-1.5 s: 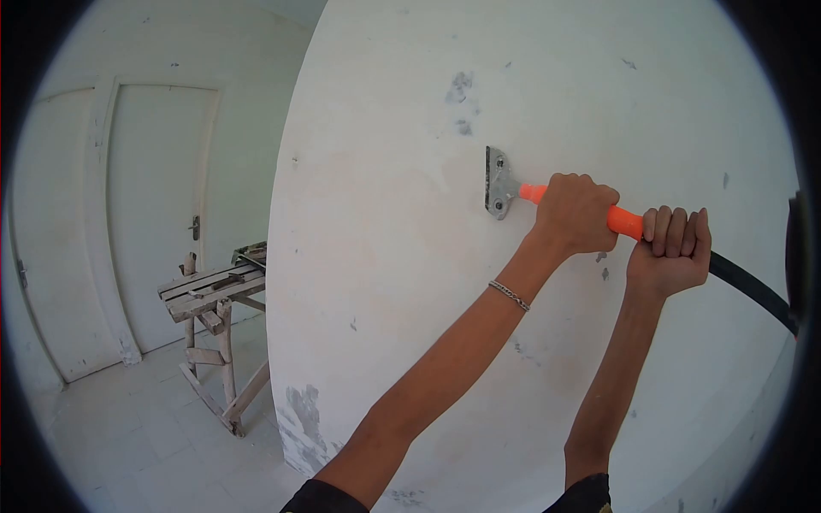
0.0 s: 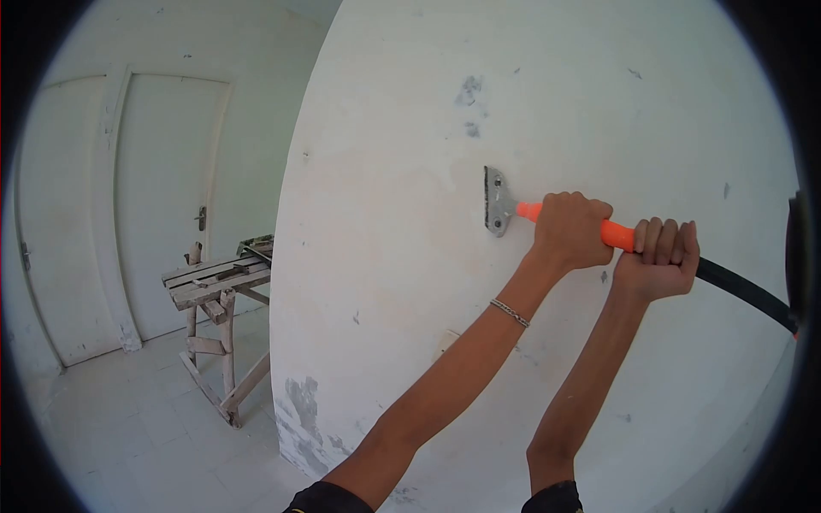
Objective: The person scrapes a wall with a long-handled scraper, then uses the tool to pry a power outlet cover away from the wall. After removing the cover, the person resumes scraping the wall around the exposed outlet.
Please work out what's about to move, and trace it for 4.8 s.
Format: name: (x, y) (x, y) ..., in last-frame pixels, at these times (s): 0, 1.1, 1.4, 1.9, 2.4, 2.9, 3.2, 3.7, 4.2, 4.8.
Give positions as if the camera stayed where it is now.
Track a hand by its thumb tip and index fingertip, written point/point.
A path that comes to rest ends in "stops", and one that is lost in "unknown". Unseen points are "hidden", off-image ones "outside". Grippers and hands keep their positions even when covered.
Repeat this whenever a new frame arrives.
long-handled scraper with orange and black handle: (638, 240) (611, 230) (604, 230) (603, 234) (574, 228) (613, 235) (680, 245) (628, 222) (608, 226) (622, 231)
left hand: (593, 237)/(588, 234) (570, 230)/(568, 227) (564, 225)/(560, 223) (559, 227)/(553, 227) (531, 229)/(526, 226) (574, 237)/(565, 233) (627, 237)/(621, 232) (585, 226)/(579, 222) (571, 227)/(563, 224) (576, 228)/(568, 226)
right hand: (690, 222)/(676, 264) (663, 205)/(654, 245) (660, 209)/(649, 248) (649, 209)/(641, 247) (616, 206)/(613, 242) (662, 211)/(656, 253) (715, 230)/(707, 269) (676, 208)/(670, 252) (656, 212)/(649, 252) (666, 215)/(656, 255)

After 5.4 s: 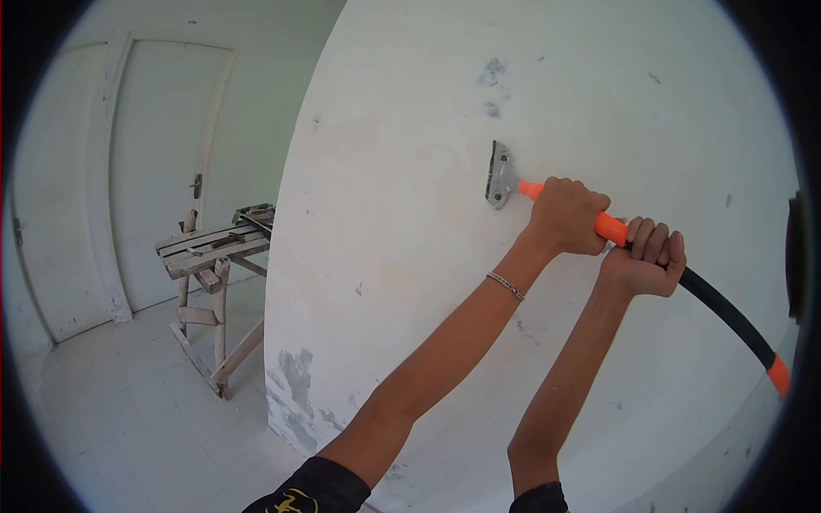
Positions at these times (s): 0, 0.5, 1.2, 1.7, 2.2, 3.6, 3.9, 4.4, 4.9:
long-handled scraper with orange and black handle: (630, 237) (623, 249) (601, 229) (590, 224) (558, 209) (644, 214) (655, 222) (650, 214) (598, 201)
left hand: (589, 225)/(583, 221) (584, 227)/(571, 223) (570, 221)/(559, 216) (562, 217)/(550, 213) (533, 203)/(519, 198) (604, 210)/(597, 204) (611, 213)/(603, 205) (608, 210)/(601, 203) (564, 197)/(551, 194)
right hand: (677, 229)/(662, 262) (665, 244)/(651, 271) (650, 245)/(639, 269) (636, 230)/(626, 254) (601, 207)/(593, 233) (685, 215)/(675, 247) (691, 219)/(681, 250) (691, 213)/(681, 245) (642, 195)/(635, 226)

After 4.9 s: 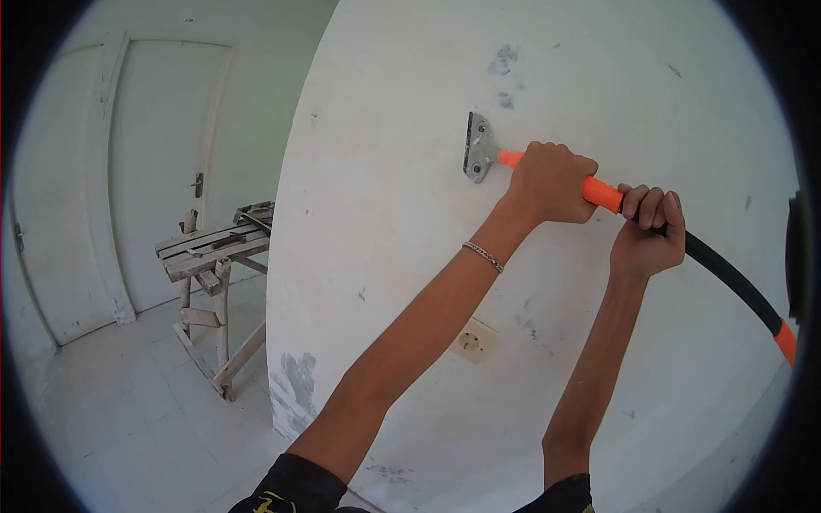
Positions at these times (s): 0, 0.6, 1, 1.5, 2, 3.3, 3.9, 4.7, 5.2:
long-handled scraper with orange and black handle: (625, 204) (689, 221) (662, 200) (602, 208) (699, 294) (659, 236) (658, 233) (639, 192) (630, 187)
left hand: (586, 198)/(573, 194) (638, 211)/(629, 203) (621, 200)/(610, 194) (567, 205)/(555, 199) (657, 275)/(652, 265) (610, 231)/(602, 226) (612, 236)/(605, 235) (600, 209)/(596, 211) (588, 207)/(583, 210)
right hand: (674, 199)/(666, 233) (725, 215)/(716, 251) (709, 198)/(701, 233) (655, 204)/(643, 235) (737, 294)/(722, 323) (709, 220)/(697, 259) (704, 200)/(699, 244) (673, 141)/(683, 184) (660, 136)/(670, 178)

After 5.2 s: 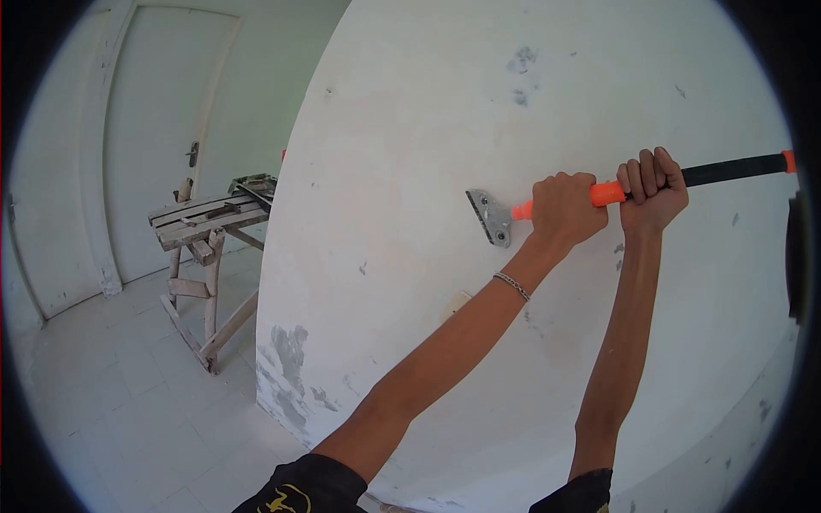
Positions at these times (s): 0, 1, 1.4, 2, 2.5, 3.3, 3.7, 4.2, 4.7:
long-handled scraper with orange and black handle: (629, 190) (517, 486) (531, 501) (605, 468) (624, 450) (627, 456) (626, 468) (636, 455) (635, 452)
left hand: (588, 203)/(584, 205) (276, 500)/(270, 493) outside (567, 464)/(588, 443) (610, 437)/(612, 424) (613, 437)/(613, 427) (612, 446)/(614, 435) (619, 440)/(622, 429) (620, 438)/(619, 426)
right hand: (660, 149)/(665, 186) (490, 479)/(492, 495) (523, 486)/(516, 501) (634, 471)/(617, 484) (645, 459)/(630, 468) (645, 466)/(629, 475) (644, 481)/(627, 491) (653, 465)/(637, 473) (654, 462)/(639, 470)

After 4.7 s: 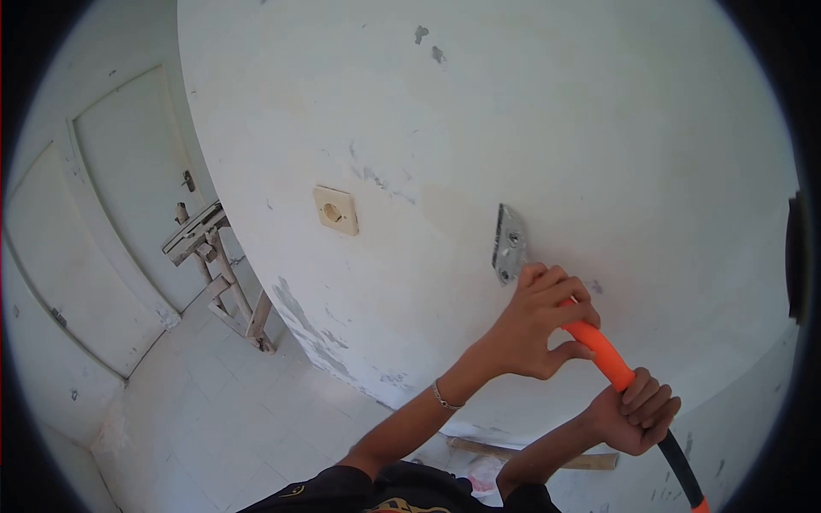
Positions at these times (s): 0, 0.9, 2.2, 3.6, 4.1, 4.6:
long-handled scraper with orange and black handle: (631, 387) (628, 391) (602, 368) (581, 357) (578, 360) (570, 356)
left hand: (593, 358)/(589, 332) (587, 360)/(583, 334) (573, 342)/(554, 314) (552, 336)/(530, 304) (542, 327)/(521, 297) (524, 320)/(501, 291)
right hand: (673, 412)/(646, 422) (665, 407)/(641, 417) (650, 396)/(629, 403) (633, 385)/(613, 392) (626, 379)/(608, 386) (608, 373)/(592, 379)

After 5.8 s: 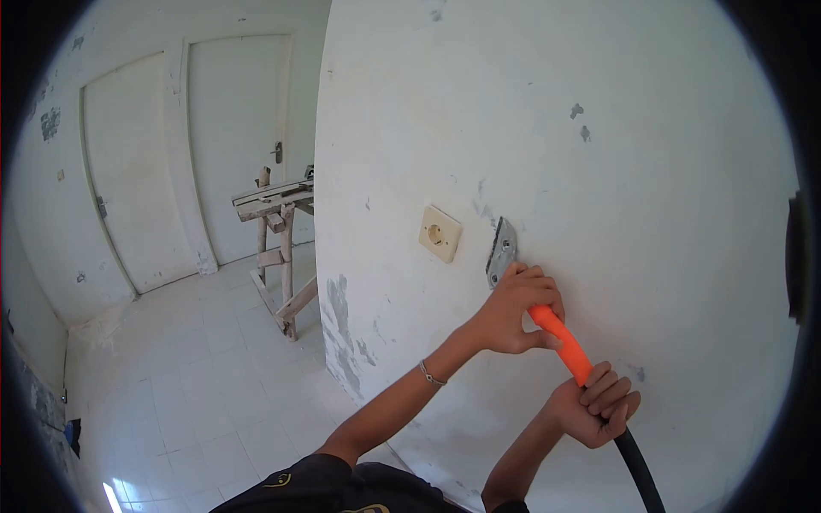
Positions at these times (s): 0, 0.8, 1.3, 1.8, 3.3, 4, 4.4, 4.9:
long-handled scraper with orange and black handle: (589, 385) (588, 380) (595, 378) (590, 364) (575, 341) (588, 357) (607, 392) (582, 379)
left hand: (572, 358)/(555, 329) (568, 350)/(551, 319) (565, 341)/(549, 312) (556, 330)/(542, 304) (545, 314)/(533, 290) (555, 330)/(546, 302) (565, 353)/(558, 327) (552, 353)/(546, 327)
right hand: (630, 407)/(612, 416) (631, 402)/(613, 411) (635, 391)/(615, 402) (632, 384)/(614, 396) (629, 365)/(609, 381) (641, 387)/(620, 402) (645, 405)/(625, 419) (630, 402)/(613, 418)

